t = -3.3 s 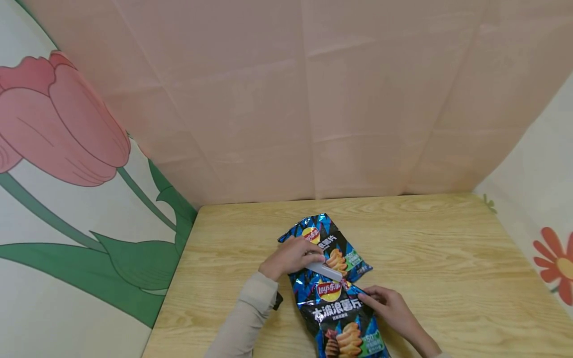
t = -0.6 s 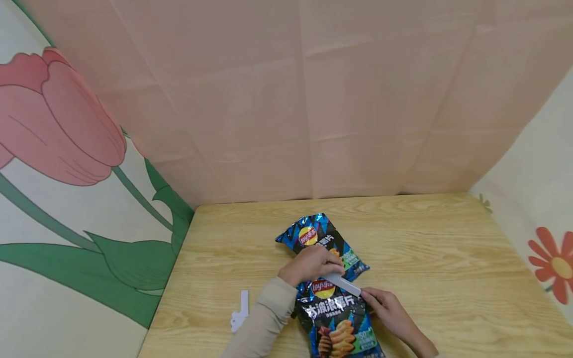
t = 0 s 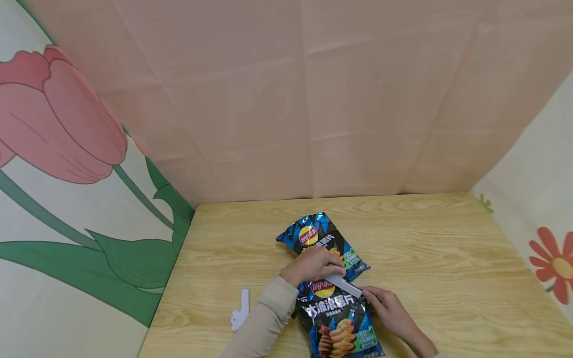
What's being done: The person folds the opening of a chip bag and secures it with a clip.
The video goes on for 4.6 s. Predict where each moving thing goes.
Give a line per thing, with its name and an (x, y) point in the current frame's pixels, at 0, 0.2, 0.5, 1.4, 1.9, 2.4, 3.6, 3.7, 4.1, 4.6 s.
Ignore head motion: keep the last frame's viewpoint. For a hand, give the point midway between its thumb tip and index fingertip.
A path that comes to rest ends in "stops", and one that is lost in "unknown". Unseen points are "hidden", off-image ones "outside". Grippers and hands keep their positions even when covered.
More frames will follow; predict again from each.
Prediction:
blue and black Lay's chip bag: (335, 313) (334, 313) (334, 313) (339, 312) (344, 311) (355, 306) (380, 287) stops
long white bag clip: (340, 282) (341, 282) (341, 283) (345, 282) (350, 279) (359, 273) (385, 255) stops
left hand: (356, 273) (357, 274) (357, 275) (356, 267) (351, 260) (343, 253) (327, 239) (322, 241) (304, 246) (286, 257)
right hand: (369, 292) (369, 290) (366, 290) (370, 290) (376, 289) (389, 285) (417, 273) stops

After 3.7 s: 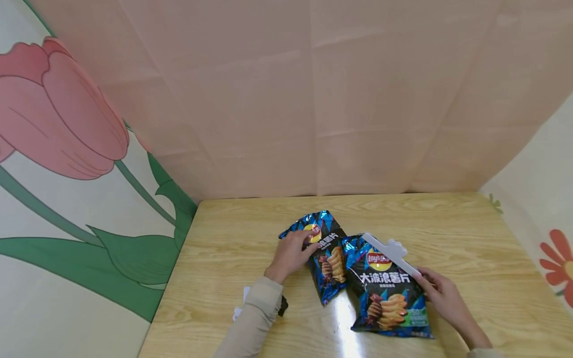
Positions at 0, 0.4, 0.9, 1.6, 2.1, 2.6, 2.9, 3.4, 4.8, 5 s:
blue and black Lay's chip bag: (326, 254) (326, 254) (326, 254) (288, 305) (291, 300) (292, 299) (294, 297) (293, 298) stops
left hand: (328, 239) (309, 243) (291, 253) (276, 260) (278, 260) (285, 259) stops
right hand: (424, 273) (426, 272) (427, 271) (425, 267) (423, 265) (422, 268) (422, 267) (419, 263) (371, 258) (366, 257)

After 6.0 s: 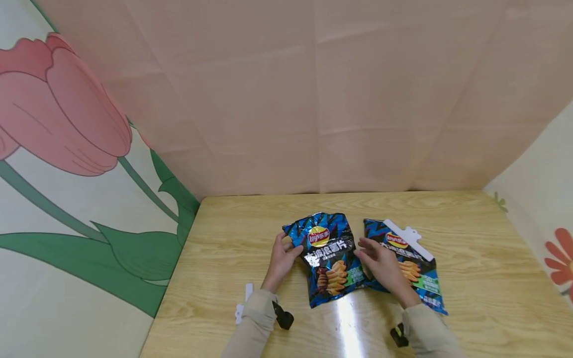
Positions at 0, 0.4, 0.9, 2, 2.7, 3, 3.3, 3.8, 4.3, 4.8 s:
blue and black Lay's chip bag: (329, 259) (329, 260) (327, 266) (328, 275) (328, 277) (328, 279) (330, 281) (330, 283) stops
left hand: (307, 238) (307, 240) (305, 242) (302, 245) (303, 245) (306, 245) (308, 247) (309, 246) (312, 245) (319, 244)
right hand: (369, 244) (365, 245) (363, 249) (363, 258) (363, 258) (362, 260) (362, 260) (359, 256) stops

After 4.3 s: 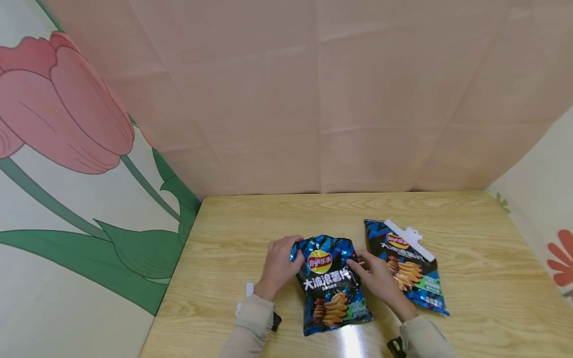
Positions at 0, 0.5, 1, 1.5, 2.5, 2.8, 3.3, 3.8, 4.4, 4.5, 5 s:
blue and black Lay's chip bag: (329, 283) (328, 285) (327, 291) stops
left hand: (314, 245) (320, 244) (322, 244) (323, 245) (330, 246) (330, 246) (328, 250) stops

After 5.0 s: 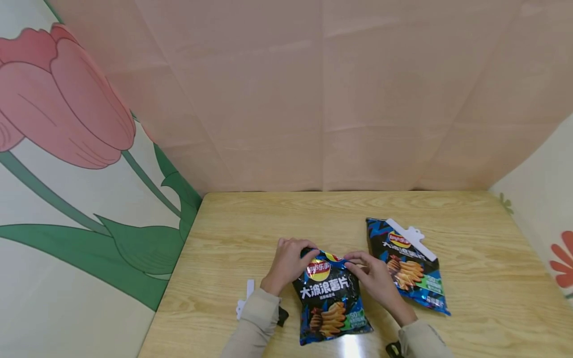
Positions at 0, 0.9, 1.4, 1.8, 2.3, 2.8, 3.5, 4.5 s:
left hand: (330, 251) (330, 252) (331, 252) (332, 254) (333, 256) (330, 255) (315, 253) (297, 257)
right hand: (356, 261) (347, 258) (344, 257) (342, 258) (342, 260) stops

